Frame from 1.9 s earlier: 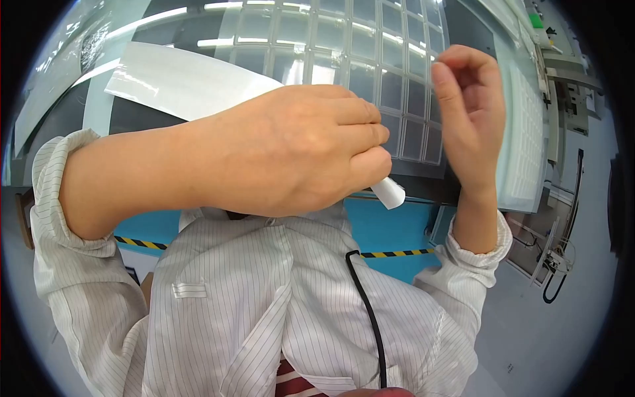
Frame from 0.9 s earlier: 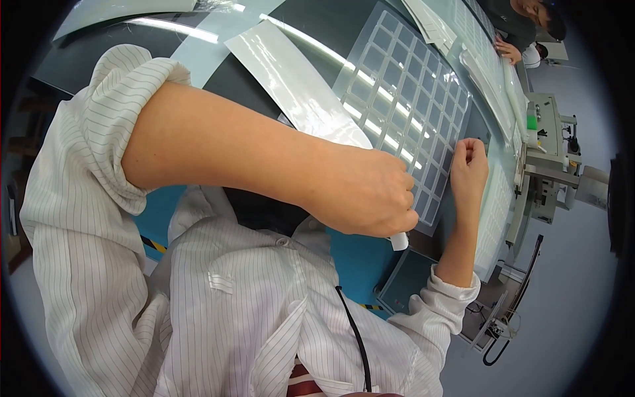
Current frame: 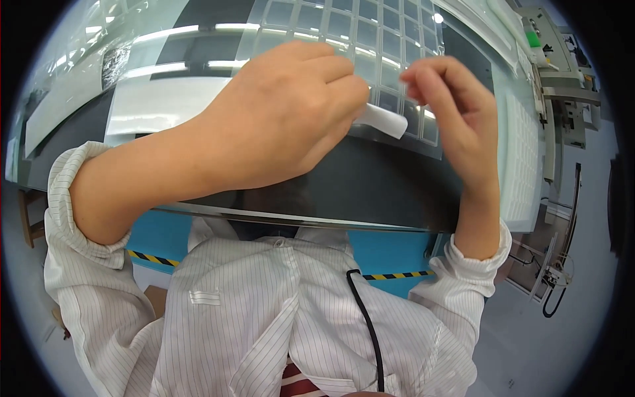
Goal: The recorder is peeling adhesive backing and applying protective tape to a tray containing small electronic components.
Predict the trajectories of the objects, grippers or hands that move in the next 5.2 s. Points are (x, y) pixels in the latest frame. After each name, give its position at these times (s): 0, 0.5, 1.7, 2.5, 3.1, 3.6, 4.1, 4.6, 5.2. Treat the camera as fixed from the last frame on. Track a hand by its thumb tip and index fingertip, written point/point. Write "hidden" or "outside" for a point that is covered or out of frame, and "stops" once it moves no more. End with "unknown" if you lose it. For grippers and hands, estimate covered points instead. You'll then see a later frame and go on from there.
white glossy backing strip: (193, 99) (197, 91) (214, 96) (209, 90) (213, 99) (213, 98) (211, 98) (209, 93) (195, 83)
left hand: (343, 110)/(348, 102) (345, 104)/(348, 103) (331, 133)/(341, 123) (329, 120)/(344, 105) (337, 144)/(335, 127) (334, 144)/(336, 126) (336, 144)/(338, 128) (329, 137)/(337, 122) (336, 85)/(326, 73)
right hand: (420, 73)/(413, 68) (394, 111)/(396, 100) (383, 80)/(390, 83) (392, 76)/(383, 78) (383, 85)/(385, 82) (378, 79)/(385, 77) (384, 77)/(381, 80) (375, 67)/(388, 60) (392, 88)/(391, 69)

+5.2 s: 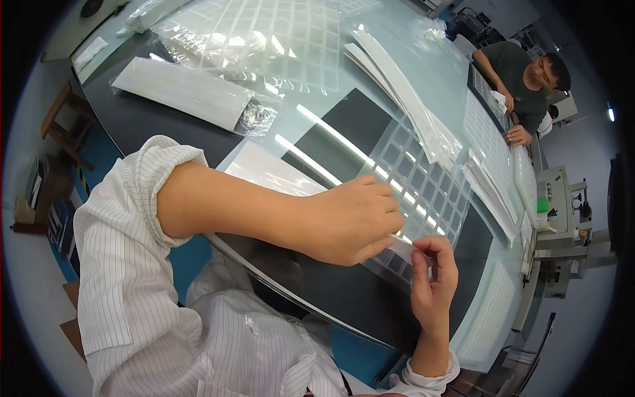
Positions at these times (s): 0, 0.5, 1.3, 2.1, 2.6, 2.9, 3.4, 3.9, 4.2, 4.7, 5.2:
white glossy backing strip: (298, 185) (305, 192) (350, 229) (366, 228) (364, 227) (363, 225) (366, 230) (365, 237) (359, 232) (358, 238) (364, 234)
left hand: (386, 244)/(384, 234) (382, 247)/(381, 242) (387, 284)/(393, 285) (399, 284)/(409, 282) (397, 283)/(411, 281) (391, 277)/(411, 277) (390, 281)/(406, 279) (393, 297)/(400, 288) stops
right hand: (415, 254)/(420, 242) (414, 261)/(417, 257) (432, 263)/(433, 265) (428, 266)/(430, 266) (428, 265)/(430, 265) (436, 261)/(430, 266) (425, 273)/(430, 271) (427, 271)/(433, 271) (428, 268)/(433, 269) (431, 269)/(432, 269) (424, 265)/(432, 264)

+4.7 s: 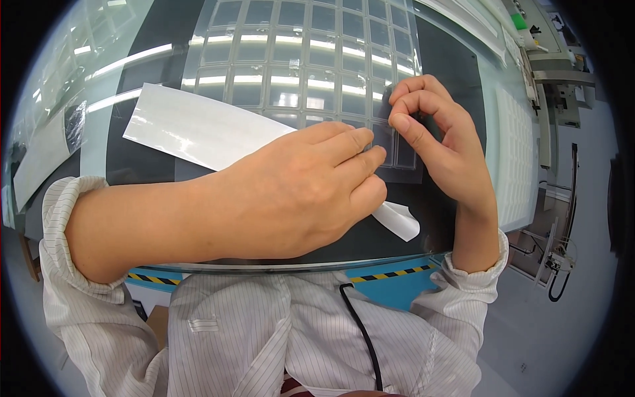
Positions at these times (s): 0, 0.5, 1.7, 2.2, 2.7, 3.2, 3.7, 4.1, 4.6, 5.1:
white glossy backing strip: (243, 139) (241, 131) (242, 136) (258, 124) (264, 120) (271, 113) (264, 118) (265, 118) (271, 116) (282, 117)
left hand: (346, 204)/(349, 186) (344, 196)/(346, 181) (364, 189)/(380, 182) (366, 174)/(378, 169) (371, 163)/(393, 156) (368, 164)/(387, 155) (369, 189)/(369, 173) (369, 188)/(371, 172) (362, 185)/(367, 171) (381, 176)/(382, 163)
right hand: (396, 122)/(399, 122) (384, 120)/(396, 113) (424, 122)/(424, 123) (420, 128)/(422, 126) (413, 116)/(414, 115) (421, 139)/(424, 136) (417, 129)/(422, 127) (423, 125)/(426, 126) (411, 128)/(415, 127) (412, 128)/(415, 126)

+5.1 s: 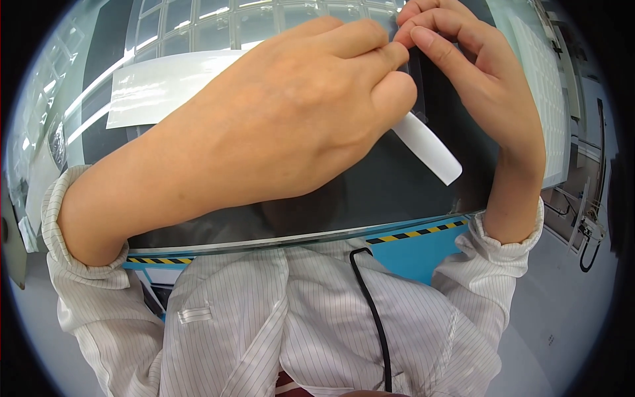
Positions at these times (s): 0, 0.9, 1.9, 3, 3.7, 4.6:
white glossy backing strip: (203, 75) (216, 70) (206, 69) (208, 52) (94, 164) (84, 143)
clear plastic grid tray sheet: (270, 16) (270, 16) (259, 18) outside stops
left hand: (358, 118)/(353, 98) (355, 143)/(352, 117) (340, 133)/(336, 113) (351, 89)/(353, 74) (172, 157)/(155, 151) (138, 126)/(133, 109)
right hand: (395, 51)/(399, 48) (408, 56)/(421, 56) (401, 45)/(404, 50) (430, 15)/(414, 6) (193, 84)/(206, 77) (166, 29)/(182, 22)

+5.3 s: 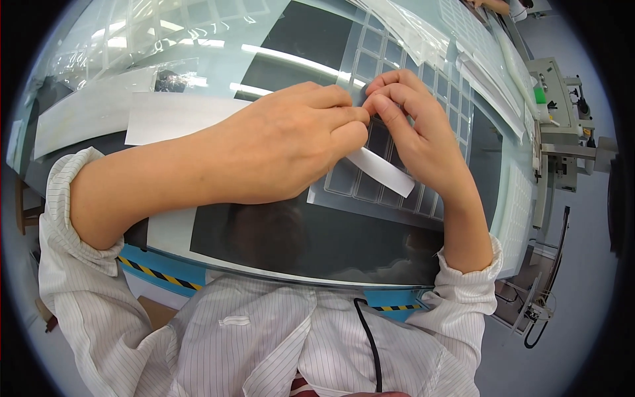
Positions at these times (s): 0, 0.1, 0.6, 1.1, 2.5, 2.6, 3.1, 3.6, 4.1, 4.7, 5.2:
white glossy backing strip: (218, 111) (218, 104) (232, 94) (231, 114) (309, 163) (191, 143) (208, 142) (207, 140) (202, 131) (215, 144) (213, 146)
left hand: (325, 152)/(337, 138) (326, 150)/(337, 135) (320, 162)/(328, 149) (325, 178)/(324, 167) (322, 172)/(315, 164) (317, 192)/(320, 183) (304, 201)/(319, 191) (306, 199)/(322, 189) (318, 184)/(325, 173) (305, 213)/(313, 199) (307, 216)/(310, 200)
right hand: (375, 104)/(373, 110) (379, 102)/(372, 109) (370, 118)/(373, 113) (368, 110)/(372, 108) (397, 155)/(397, 148) (388, 151)/(388, 145) (365, 149)/(370, 148) (365, 149)/(370, 147) (377, 138)/(370, 141) (369, 154)/(370, 149) (368, 147)/(374, 144)

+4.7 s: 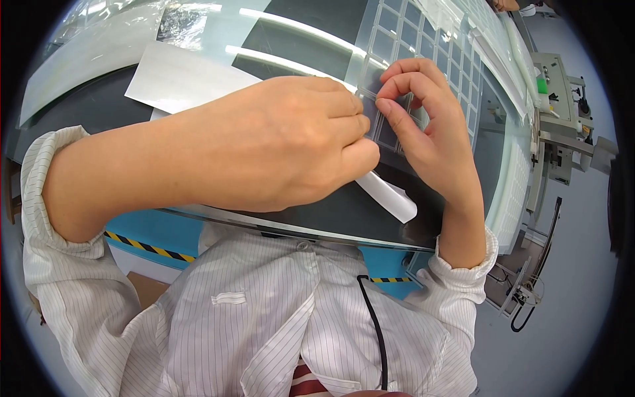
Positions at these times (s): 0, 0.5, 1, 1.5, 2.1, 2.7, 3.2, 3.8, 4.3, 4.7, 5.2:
white glossy backing strip: (218, 83) (216, 86) (213, 82) (217, 82) (215, 81) (219, 83) (365, 124) (330, 2) (308, 8) (340, 10) (398, 244)
clear plastic grid tray sheet: (422, 69) (422, 69) (422, 69) (422, 69) (422, 69) (422, 69) (422, 69) (411, 93) (431, 165) (429, 163) (463, 183)
left hand: (315, 161)/(325, 144) (317, 163)/(321, 146) (320, 162)/(323, 142) (328, 159)/(326, 142) (319, 161)/(325, 143) (320, 153)/(334, 143) (339, 116)/(350, 108) outside/(331, 11) outside/(323, 1) (326, 14)/(325, 10) (386, 229)/(393, 231)
right hand: (382, 105)/(384, 100) (381, 99)/(387, 96) (378, 93)/(384, 91) (386, 97)/(386, 94) (382, 92)/(384, 88) (365, 83)/(383, 66) (491, 153)/(491, 135) (448, 162)/(441, 171) (469, 234)/(457, 238) (447, 249)/(450, 236) (431, 259)/(442, 249)

